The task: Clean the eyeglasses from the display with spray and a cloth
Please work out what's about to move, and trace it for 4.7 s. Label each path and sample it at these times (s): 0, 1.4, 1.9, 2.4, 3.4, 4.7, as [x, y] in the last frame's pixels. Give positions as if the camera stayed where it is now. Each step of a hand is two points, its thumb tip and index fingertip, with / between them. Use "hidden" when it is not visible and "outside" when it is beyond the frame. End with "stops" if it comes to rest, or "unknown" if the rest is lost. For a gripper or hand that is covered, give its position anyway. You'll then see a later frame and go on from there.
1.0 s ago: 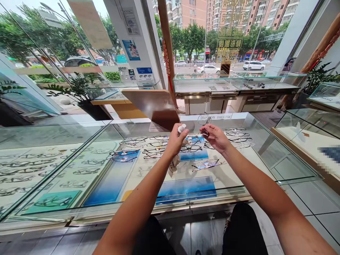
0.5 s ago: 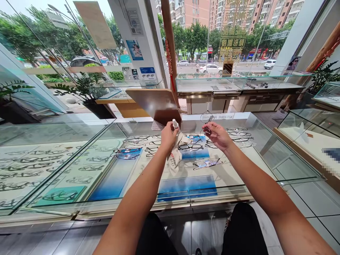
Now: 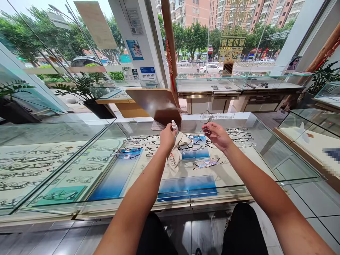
beige cleaning cloth: [175, 154] [175, 154] [179, 148] [175, 164] [185, 130] [192, 115]
round thin metal-framed eyeglasses: [207, 124] [208, 124] [208, 124] [209, 123] [205, 116] [204, 89]
left hand: [175, 131]/[175, 126] [178, 141]/[176, 141] [183, 125]/[183, 133] [183, 163]/[183, 157] [187, 112]/[186, 115] [189, 87]/[182, 98]
right hand: [207, 125]/[207, 127] [208, 125]/[208, 127] [208, 124]/[208, 126] [209, 124]/[208, 125] [208, 113]/[205, 116] [203, 87]/[203, 92]

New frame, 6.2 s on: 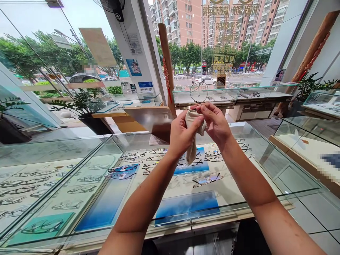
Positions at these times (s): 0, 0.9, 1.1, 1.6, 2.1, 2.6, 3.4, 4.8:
round thin metal-framed eyeglasses: [199, 103] [199, 104] [199, 104] [202, 102] [198, 103] [198, 104] [198, 119] [196, 119]
left hand: [204, 116]/[201, 113] [205, 119]/[202, 113] [199, 113]/[200, 110] [200, 114]/[203, 120] [208, 122]/[203, 118] [198, 111]/[198, 120] [185, 107]/[187, 116] [195, 121]/[191, 112]
right hand: [200, 107]/[199, 109] [201, 105]/[200, 110] [200, 107]/[201, 112] [203, 104]/[203, 108] [201, 103]/[200, 109] [199, 105]/[199, 109] [195, 118]/[197, 120] [194, 118]/[200, 122]

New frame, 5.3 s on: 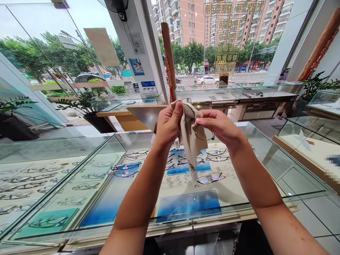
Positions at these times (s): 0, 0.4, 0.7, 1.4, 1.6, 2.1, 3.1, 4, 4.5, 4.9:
beige cleaning cloth: [191, 133] [191, 131] [192, 132] [177, 118] [177, 118] [159, 117] [161, 115] [164, 116] stops
round thin metal-framed eyeglasses: [196, 121] [196, 120] [196, 119] [203, 118] [203, 117] [189, 99] [190, 98] [196, 95] stops
left hand: [181, 102]/[186, 116] [193, 109]/[190, 110] [182, 99]/[186, 111] [202, 126]/[189, 97] [201, 125]/[188, 100] [184, 109]/[161, 90] [185, 109]/[166, 93] [185, 107]/[172, 94] [188, 106]/[174, 96] [186, 105]/[172, 94]
right hand: [193, 121]/[198, 126] [195, 117]/[198, 123] [194, 118]/[197, 122] [206, 113]/[208, 119] [205, 110]/[207, 117] [233, 98]/[230, 104] [205, 110]/[213, 92] [211, 106]/[219, 88] [212, 106]/[223, 87] [210, 107]/[222, 88]

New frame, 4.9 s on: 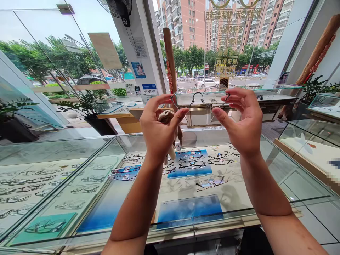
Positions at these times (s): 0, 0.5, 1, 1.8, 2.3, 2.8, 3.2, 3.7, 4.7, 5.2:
beige cleaning cloth: [167, 119] [165, 119] [167, 119] [166, 118] [170, 119] [172, 125] [178, 134] [185, 145] [180, 148] [168, 141]
round thin metal-framed eyeglasses: [198, 98] [196, 98] [197, 97] [193, 97] [199, 100] [199, 101] [198, 102] [203, 103] [218, 103] [214, 143]
left hand: [189, 108]/[175, 97] [187, 109]/[171, 95] [188, 108]/[174, 92] [183, 107]/[165, 90] [189, 110]/[170, 93] [193, 111]/[171, 97] [190, 110]/[171, 99] [189, 104]/[186, 105] [186, 104]/[189, 110] [161, 88]/[172, 100]
right hand: [213, 110]/[225, 91] [212, 110]/[219, 94] [214, 108]/[222, 92] [219, 106]/[219, 92] [229, 98]/[220, 94] [227, 98]/[225, 97] [229, 99]/[231, 100] [210, 112]/[210, 103] [220, 118]/[223, 118] [219, 144]/[218, 147]

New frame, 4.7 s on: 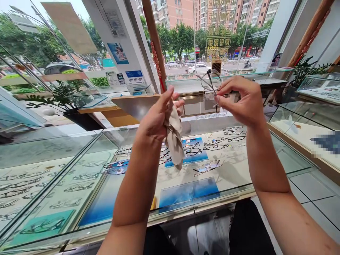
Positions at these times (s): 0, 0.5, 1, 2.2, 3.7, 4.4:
beige cleaning cloth: [174, 136] [159, 129] [166, 136] hidden [182, 155] [181, 156]
round thin metal-framed eyeglasses: [211, 86] [208, 130] [209, 133] hidden hidden hidden
black-framed eyeglasses: [191, 152] [191, 152] [191, 152] [194, 145] [192, 132] [192, 130]
left hand: [176, 87]/[179, 96] [142, 65]/[158, 82] [178, 96]/[173, 103] [190, 150]/[188, 151] [195, 134]/[191, 134] [194, 133]/[191, 133]
right hand: [213, 102]/[217, 102] [213, 131]/[213, 134] [214, 135]/[216, 136] [202, 131]/[205, 131] [193, 138]/[196, 137] [208, 120]/[210, 118]

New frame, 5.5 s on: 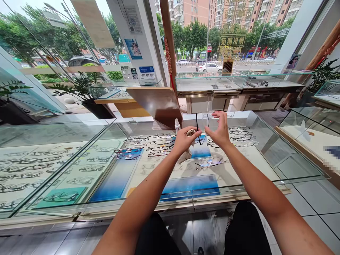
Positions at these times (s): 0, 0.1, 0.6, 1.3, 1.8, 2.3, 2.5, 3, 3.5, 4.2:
small white spray bottle: [177, 126] [177, 126] [177, 126] [177, 126] [177, 126] [177, 126] [178, 126] [173, 117] [175, 122] [179, 129]
beige cleaning cloth: [185, 150] [185, 150] [184, 148] [185, 150] [186, 151] [180, 147] [180, 147] [175, 145] [181, 152] [182, 153]
black-framed eyeglasses: [200, 128] [200, 128] [195, 123] [198, 127] [201, 128] [206, 122] [206, 122] [209, 119] [210, 121] [201, 130]
left hand: [203, 132]/[200, 132] [202, 131]/[199, 132] [196, 125]/[194, 126] [202, 132]/[192, 128] [203, 133]/[194, 127] [185, 121]/[180, 123] [185, 122]/[182, 125] [176, 114]/[175, 114] [179, 119]/[179, 121] [174, 112]/[183, 131]
right hand: [207, 127]/[212, 116] [208, 127]/[212, 116] [210, 129]/[210, 117] [200, 129]/[195, 131] [199, 131]/[199, 131] [204, 124]/[204, 124] [205, 123]/[204, 124] [208, 120]/[208, 122] [209, 121]/[208, 123] [201, 129]/[199, 132]

